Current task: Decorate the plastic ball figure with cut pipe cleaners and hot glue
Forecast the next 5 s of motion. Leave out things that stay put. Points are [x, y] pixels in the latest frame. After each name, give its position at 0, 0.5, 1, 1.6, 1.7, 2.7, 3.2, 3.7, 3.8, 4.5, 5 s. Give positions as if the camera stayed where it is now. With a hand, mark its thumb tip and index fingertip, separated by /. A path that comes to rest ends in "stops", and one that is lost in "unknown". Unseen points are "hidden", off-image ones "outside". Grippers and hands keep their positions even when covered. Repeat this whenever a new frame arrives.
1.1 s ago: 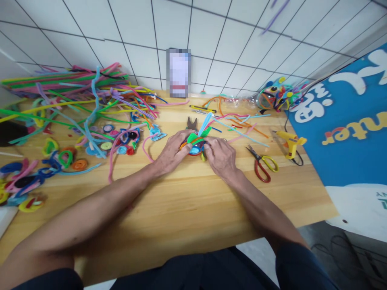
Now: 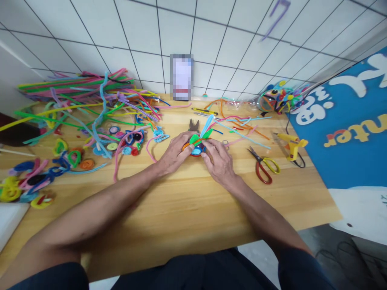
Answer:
ball figure decorated with pipe cleaners: [197, 146] [196, 146] [196, 146] [197, 148] [196, 148] [194, 150] [194, 150] [193, 150] [194, 149] [191, 153] [190, 155]
left hand: [195, 146]/[199, 136] [194, 146]/[199, 135] [195, 146]/[199, 136] [197, 148]/[193, 139] [196, 148]/[193, 138] [197, 146]/[189, 140] [191, 138]/[193, 139] [195, 139]/[194, 140] [197, 145]/[195, 142] [198, 146]/[195, 146] [193, 161]/[199, 149]
right hand: [203, 153]/[200, 141] [202, 154]/[199, 141] [202, 154]/[200, 142] [201, 156]/[202, 139] [202, 155]/[205, 138] [205, 153]/[201, 140] [204, 154]/[198, 143] [203, 155]/[198, 142] [203, 155]/[199, 142] [203, 156]/[197, 144] [200, 158]/[193, 150]

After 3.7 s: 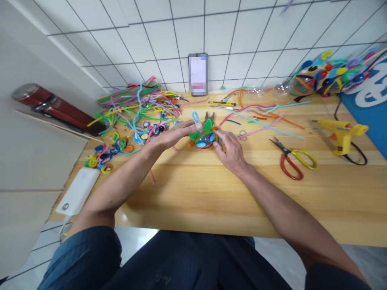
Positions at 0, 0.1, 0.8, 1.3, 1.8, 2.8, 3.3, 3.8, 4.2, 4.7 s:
ball figure decorated with pipe cleaners: [204, 137] [205, 137] [202, 140] [201, 142] [202, 141] [202, 142] [202, 142] [204, 144] [204, 145] [205, 140]
left hand: [203, 124]/[206, 128] [205, 131]/[206, 130] [207, 133]/[207, 134] [203, 147]/[210, 137] [201, 144]/[209, 138] [206, 138]/[210, 136] [206, 139]/[209, 134] [206, 144]/[208, 134] [207, 149]/[206, 134] [209, 144]/[206, 127]
right hand: [215, 143]/[210, 130] [215, 143]/[210, 130] [214, 143]/[208, 132] [211, 145]/[204, 137] [210, 147]/[203, 138] [211, 146]/[204, 138] [213, 145]/[210, 134] [216, 142]/[214, 142] [214, 143]/[211, 145] [216, 143]/[215, 143]

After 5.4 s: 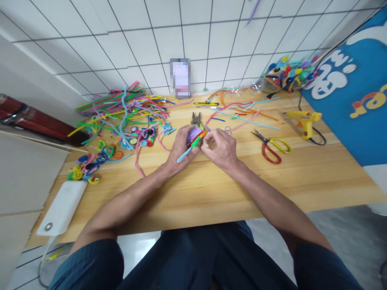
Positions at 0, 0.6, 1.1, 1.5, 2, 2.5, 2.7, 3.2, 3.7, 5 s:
ball figure decorated with pipe cleaners: [195, 139] [194, 137] [192, 135] [194, 122] [197, 112] [199, 115] [201, 115] [202, 118] [203, 119] [210, 131]
red and yellow handled scissors: [270, 144] [268, 144] [267, 145] [274, 140] [223, 141] [220, 145] [219, 145] [218, 147] [217, 148] [272, 150]
left hand: [201, 143]/[195, 127] [195, 140]/[191, 125] [193, 134]/[189, 122] [193, 122]/[189, 108] [201, 118]/[189, 99] [203, 121]/[191, 102] [204, 122]/[192, 104] [205, 124]/[195, 106] [206, 124]/[196, 107] [214, 130]/[209, 120]
right hand: [206, 140]/[205, 142] [249, 139]/[248, 136] [270, 150]/[271, 143] [271, 143]/[276, 130] [221, 142]/[218, 128] [220, 146]/[212, 131] [220, 146]/[212, 133] [218, 147]/[212, 135] [217, 148]/[211, 137] [242, 136]/[239, 133]

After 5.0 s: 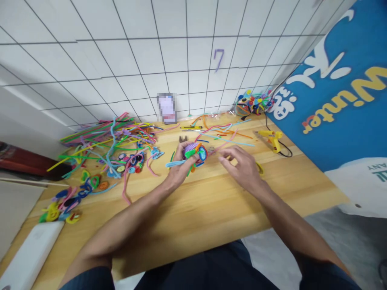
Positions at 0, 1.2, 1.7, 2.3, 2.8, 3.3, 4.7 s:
ball figure decorated with pipe cleaners: [194, 155] [188, 172] [187, 174] [190, 170] stops
left hand: [197, 154]/[193, 145] [191, 168]/[189, 164] [190, 169]/[191, 164] [193, 175]/[194, 162] [189, 170]/[194, 161] [189, 169]/[191, 161] [181, 172]/[177, 159]
right hand: [222, 157]/[219, 155] [200, 170]/[194, 167] [197, 173]/[190, 170] [199, 171]/[193, 165] stops

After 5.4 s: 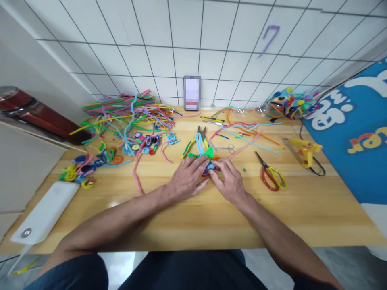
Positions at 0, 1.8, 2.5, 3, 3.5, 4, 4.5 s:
yellow hot glue gun: [306, 149] [291, 134] [233, 148] [232, 149] [232, 149] [233, 149] [238, 147]
left hand: [209, 179]/[212, 162] [202, 173]/[207, 157] [202, 173]/[205, 151] stops
right hand: [212, 170]/[210, 163] [277, 143]/[284, 143] [232, 152]/[235, 147] [231, 154]/[235, 150] [232, 154]/[235, 151] [233, 153]/[236, 152] [237, 152]/[239, 151]

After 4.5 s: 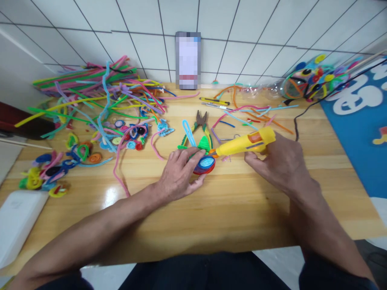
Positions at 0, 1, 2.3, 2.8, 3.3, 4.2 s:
ball figure decorated with pipe cleaners: [203, 160] [206, 163] [204, 165] [205, 168] [205, 170] [202, 178]
yellow hot glue gun: [251, 142] hidden [344, 154] stops
left hand: [202, 173]/[207, 150] [203, 172]/[212, 156] [188, 159]/[187, 143] [206, 170]/[210, 154] [208, 174]/[206, 157] [209, 180]/[213, 160]

